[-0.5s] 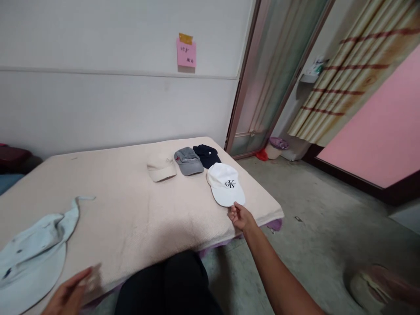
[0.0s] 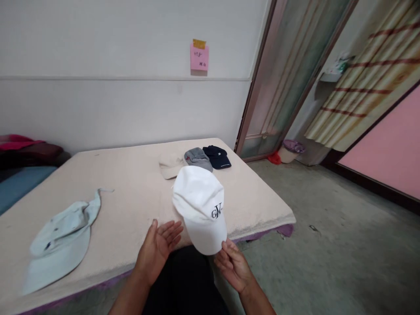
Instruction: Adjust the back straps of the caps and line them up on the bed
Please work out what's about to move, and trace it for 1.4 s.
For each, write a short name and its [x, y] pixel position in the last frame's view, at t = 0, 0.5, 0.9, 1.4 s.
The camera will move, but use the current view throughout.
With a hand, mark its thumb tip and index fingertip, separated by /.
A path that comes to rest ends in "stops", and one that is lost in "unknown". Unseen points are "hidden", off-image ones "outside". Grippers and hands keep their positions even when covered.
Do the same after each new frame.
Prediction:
white cap with CK logo: [200, 208] [166, 210] [173, 242] [177, 268]
left hand: [161, 220]/[175, 221] [135, 215]/[138, 202] [155, 247]/[163, 237] [176, 264]/[182, 259]
right hand: [223, 242]/[224, 248] [196, 234]/[194, 229] [220, 229]/[221, 227] [188, 266]/[176, 250]

